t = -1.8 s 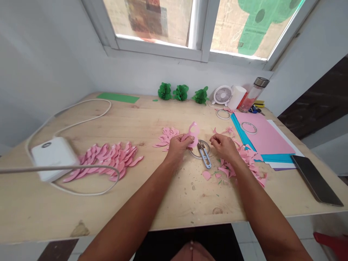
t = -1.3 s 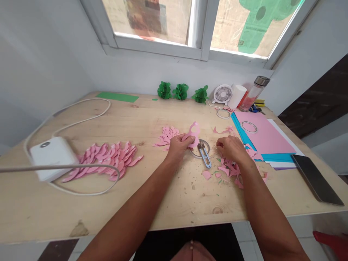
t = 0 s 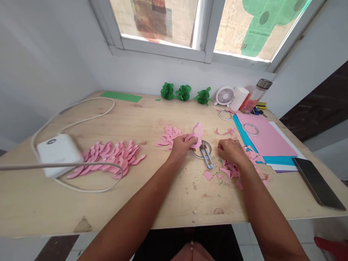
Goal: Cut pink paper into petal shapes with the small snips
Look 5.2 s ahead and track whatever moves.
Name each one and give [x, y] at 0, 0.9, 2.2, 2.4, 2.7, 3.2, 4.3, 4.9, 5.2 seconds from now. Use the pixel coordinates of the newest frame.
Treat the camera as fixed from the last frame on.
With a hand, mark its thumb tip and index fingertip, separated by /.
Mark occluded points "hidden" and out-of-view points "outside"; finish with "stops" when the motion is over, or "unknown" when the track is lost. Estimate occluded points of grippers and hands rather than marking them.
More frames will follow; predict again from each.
pink paper cutout with holes: [197, 136] [201, 138] [203, 141] [203, 142] [203, 142] [203, 142] [203, 140] stops
left hand: [199, 139]/[197, 143] [202, 142]/[200, 145] [204, 145]/[202, 148] [203, 145]/[200, 149] [203, 145]/[200, 149] [203, 145]/[200, 149] [204, 144]/[202, 146] stops
right hand: [222, 148]/[221, 151] [210, 142]/[209, 144] [207, 145]/[206, 147] [207, 146]/[206, 148] [207, 145]/[206, 148] [207, 146]/[206, 148] [208, 142]/[206, 144] stops

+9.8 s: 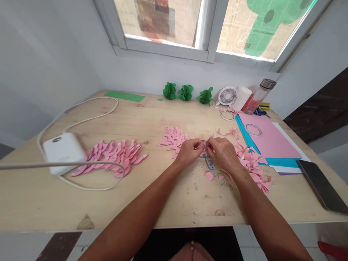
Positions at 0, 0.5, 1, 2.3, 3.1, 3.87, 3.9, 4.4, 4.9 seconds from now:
pink paper cutout with holes: [206, 144] [206, 144] [206, 144] [206, 140] [206, 140] [207, 140] [207, 140] [208, 139] [206, 135]
left hand: [204, 148]/[200, 152] [204, 148]/[201, 152] [204, 148]/[203, 152] [205, 144]/[204, 145] [205, 144]/[202, 149] [206, 145]/[204, 147] [206, 145]/[204, 147] [206, 144]/[205, 146] [207, 145]/[207, 144]

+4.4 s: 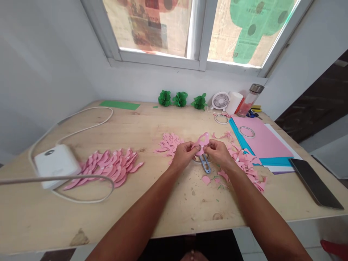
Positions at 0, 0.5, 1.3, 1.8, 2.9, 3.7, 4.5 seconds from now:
pink paper cutout with holes: [202, 143] [200, 139] [199, 138] [194, 138] [192, 137] stops
small blue-handled snips: [205, 162] [205, 162] [205, 162] [205, 162] [206, 158] [226, 136] [230, 136]
left hand: [201, 148]/[200, 151] [202, 149]/[202, 148] [200, 149]/[199, 150] [197, 147]/[195, 148] [195, 147]/[194, 147] stops
right hand: [204, 149]/[206, 150] [203, 147]/[204, 148] [205, 145]/[206, 147] [212, 143]/[211, 146] [202, 156]/[206, 156] [222, 131]/[223, 139] [232, 128]/[231, 135]

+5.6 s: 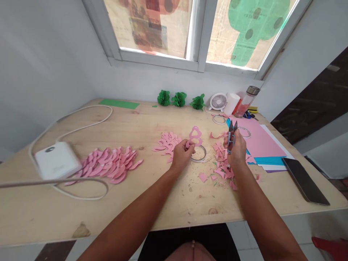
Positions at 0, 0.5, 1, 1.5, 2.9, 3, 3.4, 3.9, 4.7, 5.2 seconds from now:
pink paper cutout with holes: [195, 136] [190, 135] [188, 134] [190, 134] [208, 151] [208, 150] [209, 150] [206, 147] [193, 134] [191, 132]
small blue-handled snips: [231, 136] [211, 148] [208, 155] [210, 148] [214, 144] [214, 145] [212, 145] [217, 141] [212, 142] [209, 142]
left hand: [194, 146]/[194, 147] [192, 144]/[192, 145] [191, 143]/[190, 143] [193, 142]/[192, 143] [205, 156]/[205, 159] [206, 157]/[207, 159] [206, 157]/[207, 160] [204, 153]/[204, 155] [196, 144]/[196, 144] [196, 143]/[195, 143]
right hand: [238, 129]/[229, 133] [210, 152]/[212, 157] [211, 160]/[210, 162] [209, 153]/[211, 156] [211, 151]/[209, 152] [209, 153]/[207, 152] [207, 155]/[206, 153] [211, 146]/[212, 150] [214, 140]/[205, 147] [210, 142]/[204, 150]

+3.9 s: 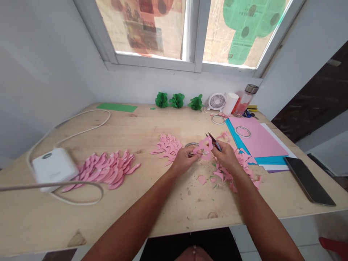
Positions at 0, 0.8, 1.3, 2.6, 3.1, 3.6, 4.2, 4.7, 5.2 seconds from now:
pink paper cutout with holes: [204, 149] [191, 135] stops
small blue-handled snips: [215, 143] [209, 144] [206, 144] [205, 145] [206, 145] [206, 145] [206, 145] [209, 142] [207, 144]
left hand: [202, 156]/[203, 157] [194, 146]/[194, 146] stops
right hand: [210, 147]/[211, 152] [212, 141]/[204, 149] [208, 144]/[202, 152] [207, 145]/[202, 153] [207, 145]/[203, 153] [207, 145]/[204, 154] [207, 145]/[205, 154] [210, 143]/[208, 150] [207, 145]/[204, 151]

